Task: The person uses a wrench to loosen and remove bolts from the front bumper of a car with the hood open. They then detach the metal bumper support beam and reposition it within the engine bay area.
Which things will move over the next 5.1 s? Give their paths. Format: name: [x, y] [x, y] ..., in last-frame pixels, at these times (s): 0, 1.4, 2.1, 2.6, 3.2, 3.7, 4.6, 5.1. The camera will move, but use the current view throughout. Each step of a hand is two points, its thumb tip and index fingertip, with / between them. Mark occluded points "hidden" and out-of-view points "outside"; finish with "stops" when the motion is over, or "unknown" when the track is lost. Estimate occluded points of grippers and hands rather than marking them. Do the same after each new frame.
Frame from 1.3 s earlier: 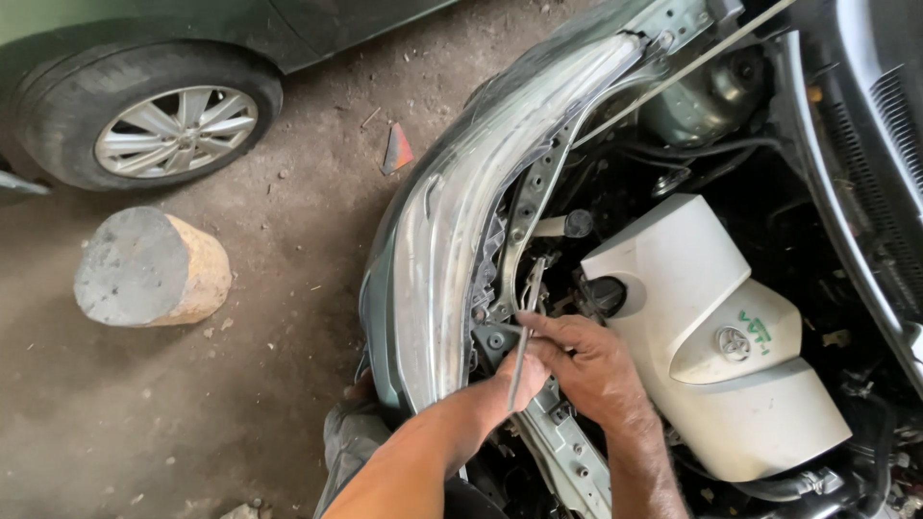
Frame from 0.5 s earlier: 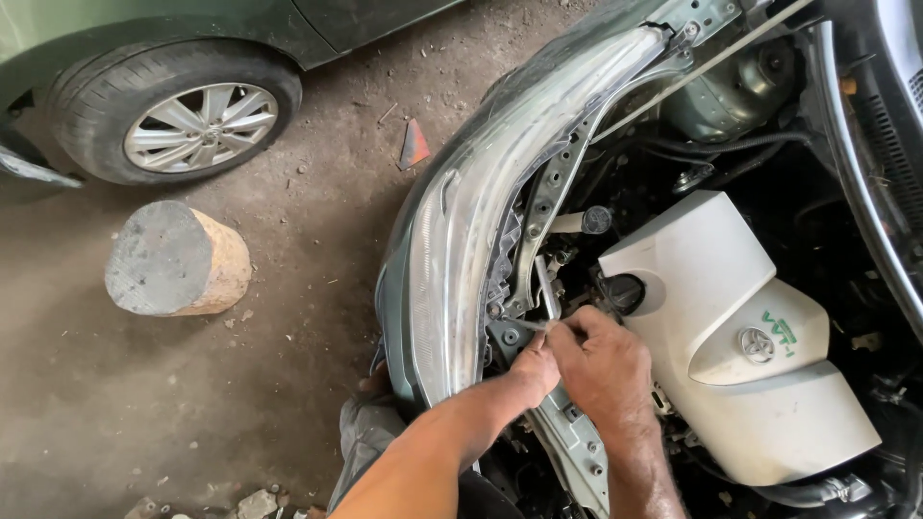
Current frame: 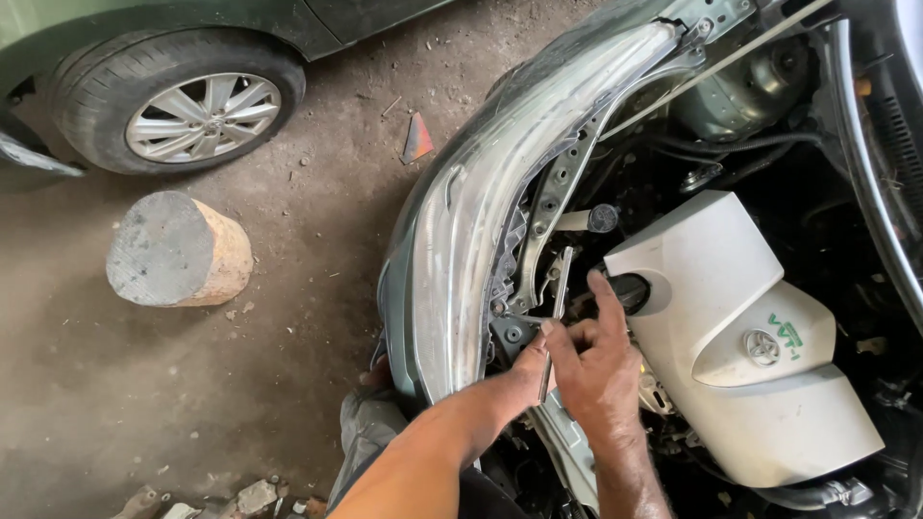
metal T-handle socket wrench: [557, 320] [552, 330] [523, 347] [585, 320] [583, 318] [568, 333] [569, 333] [602, 333]
left hand: [546, 382]/[560, 356] [546, 323]/[570, 322] [537, 390]/[543, 388] [576, 326]/[590, 336] [578, 355]/[580, 348] [563, 346]/[568, 352] [571, 368]/[562, 365] [553, 374]/[552, 353]
right hand: [551, 325]/[582, 294] [547, 337]/[553, 303] [510, 344]/[511, 335] [564, 319]/[563, 305] [549, 312]/[562, 307] [540, 327]/[544, 311] [530, 327]/[546, 318] [567, 324]/[571, 314]

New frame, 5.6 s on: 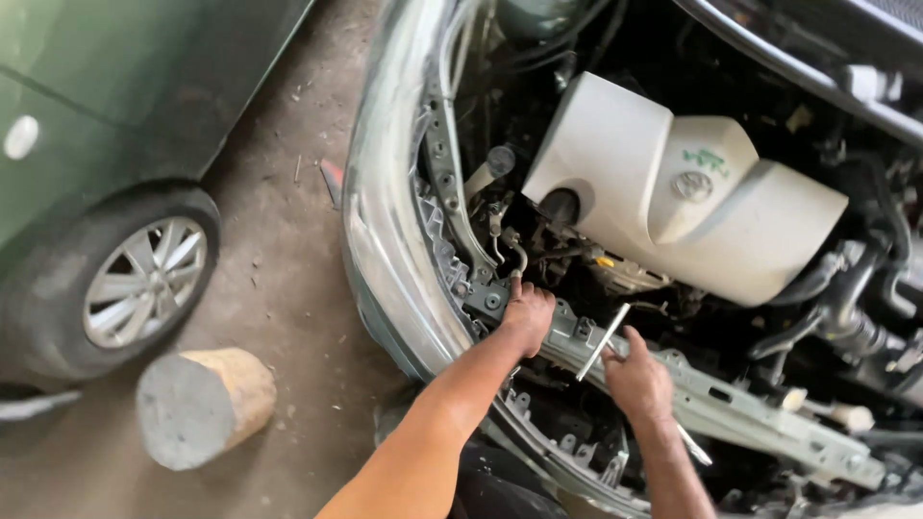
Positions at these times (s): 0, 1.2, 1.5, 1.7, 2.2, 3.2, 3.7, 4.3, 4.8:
metal T-handle socket wrench: [623, 366] [744, 424] [730, 422] [734, 426] [746, 410] [703, 431] [676, 380] [655, 367] [632, 372]
left hand: [520, 347]/[539, 298] [510, 285]/[519, 267] [508, 283]/[515, 267] [541, 279]/[545, 265] [555, 310]/[559, 305] [547, 299]/[553, 291] [557, 298]/[559, 291] [534, 290]/[534, 284] [527, 285]/[529, 280]
right hand: [598, 347]/[624, 326] [780, 370]/[828, 387] [771, 370]/[819, 392] [762, 367]/[809, 387] [762, 333]/[826, 375] [739, 354]/[777, 381] [679, 306]/[730, 326] [649, 300]/[703, 313] [637, 291]/[674, 323]

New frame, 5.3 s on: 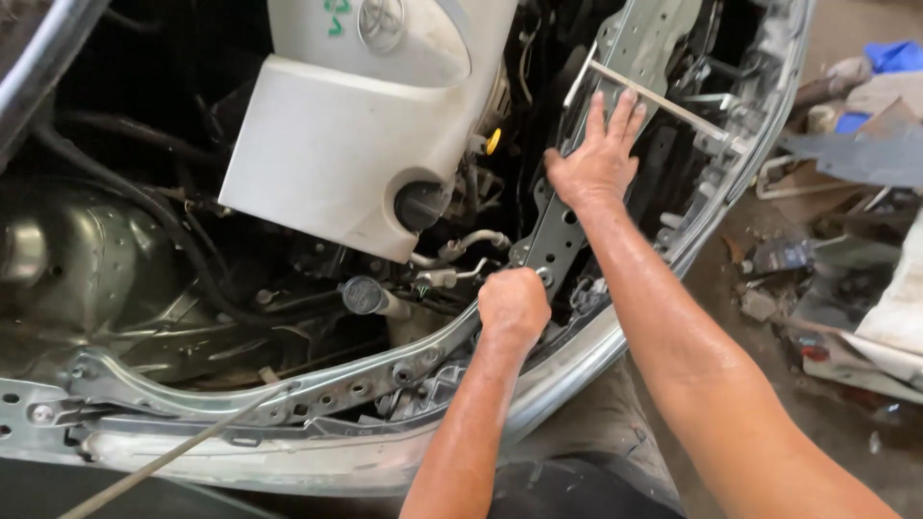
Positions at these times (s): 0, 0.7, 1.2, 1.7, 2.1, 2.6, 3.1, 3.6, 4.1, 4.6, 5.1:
left hand: [531, 304]/[526, 300] [528, 304]/[528, 306] [541, 315]/[537, 312] [546, 311]/[535, 308] [542, 307]/[537, 302] [564, 297]/[550, 295] [573, 289]/[567, 283] [584, 284]/[572, 281] [581, 282]/[575, 278] [609, 230]/[562, 183] [630, 226]/[576, 177]
right hand: [545, 156]/[603, 92] [555, 162]/[607, 97] [554, 162]/[603, 93] [562, 157]/[612, 89] [566, 149]/[614, 81] [582, 134]/[633, 64] [590, 120]/[642, 52] [606, 118]/[660, 41] [606, 116]/[658, 39] [597, 109]/[653, 34] [592, 108]/[651, 48]

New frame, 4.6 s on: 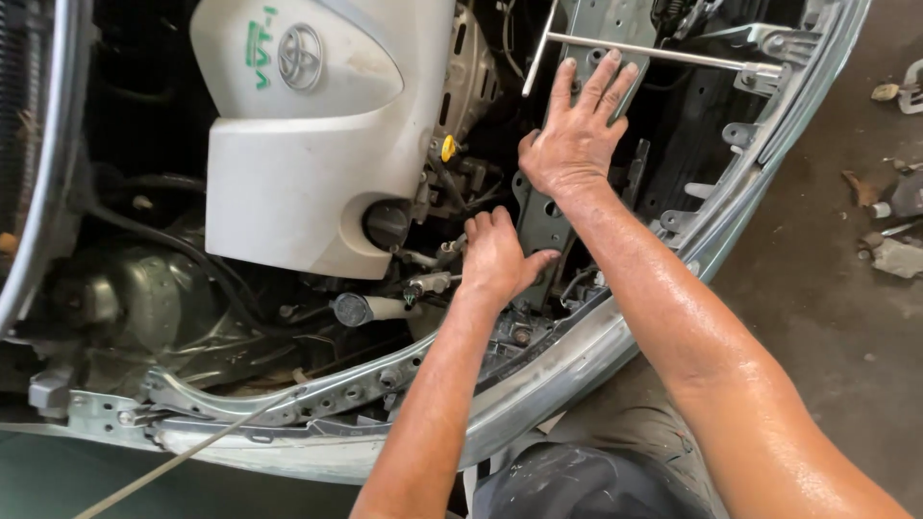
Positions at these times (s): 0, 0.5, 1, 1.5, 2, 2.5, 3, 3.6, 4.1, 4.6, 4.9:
gray-green metal support beam: [607, 32] [607, 32] [607, 32] [607, 32] [616, 82] [623, 87] [628, 85] [626, 86] [624, 75] [620, 80] [617, 79]
left hand: [557, 259]/[505, 215] [572, 254]/[525, 206] [573, 233]/[514, 210] [575, 231]/[517, 207] [574, 232]/[517, 208] [574, 234]/[523, 214] [572, 234]/[523, 210] [574, 233]/[524, 209] [570, 229]/[517, 204] stops
right hand: [537, 138]/[575, 59] [534, 137]/[579, 72] [537, 144]/[580, 78] [535, 143]/[583, 80] [533, 205]/[558, 150] [524, 325]/[510, 317] [536, 302]/[532, 290] [579, 231]/[569, 235] [583, 148]/[615, 180] [585, 136]/[609, 174] [583, 132]/[607, 176]

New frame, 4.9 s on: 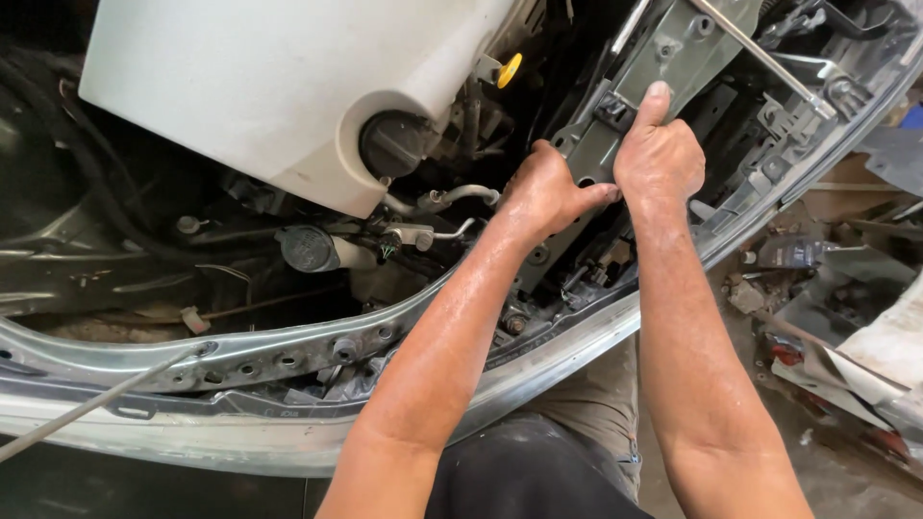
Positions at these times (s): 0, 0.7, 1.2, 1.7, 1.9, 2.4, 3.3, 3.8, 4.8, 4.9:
gray-green metal support beam: [698, 29] [697, 33] [712, 22] [699, 26] [698, 30] [692, 35] [668, 62] [677, 39] [687, 31] [685, 39]
left hand: [618, 199]/[549, 155] [617, 203]/[550, 158] [615, 184]/[567, 169] [614, 164]/[556, 196] [610, 152]/[557, 198] [605, 160]/[549, 201] [592, 196]/[546, 189] [627, 147]/[574, 136] [635, 149]/[579, 137] [635, 148]/[578, 135]
right hand: [661, 85]/[656, 144] [663, 85]/[658, 143] [673, 80]/[656, 144] [669, 75]/[658, 141] [670, 72]/[661, 142] [661, 83]/[650, 152] [633, 125]/[631, 186] [654, 84]/[655, 145] [664, 83]/[665, 147] [663, 88]/[664, 149]

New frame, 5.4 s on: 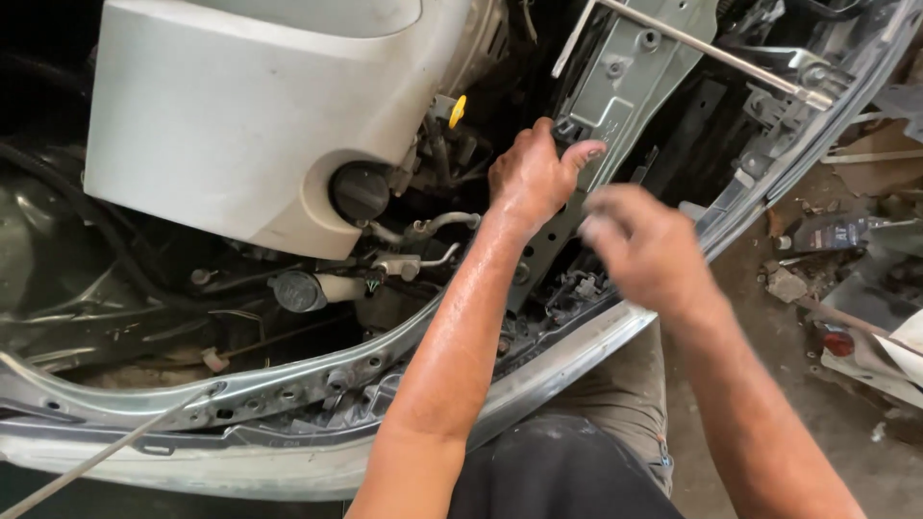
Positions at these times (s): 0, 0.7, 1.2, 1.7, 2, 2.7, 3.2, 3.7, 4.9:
gray-green metal support beam: [645, 35] [639, 37] [645, 36] [647, 38] [655, 29] [669, 39] [670, 28] [677, 35] [682, 27]
left hand: [601, 148]/[548, 136] [598, 148]/[546, 141] [606, 144]/[553, 138] [608, 149]/[555, 138] [612, 148]/[560, 135] [623, 156]/[570, 142] [624, 152]/[569, 136] stops
right hand: [593, 231]/[592, 212] [504, 309]/[492, 294] [511, 305]/[493, 290] [508, 315]/[498, 306] [510, 302]/[508, 296] [506, 310]/[484, 298] [515, 308]/[503, 301] [507, 310]/[483, 298] [506, 307]/[483, 296]

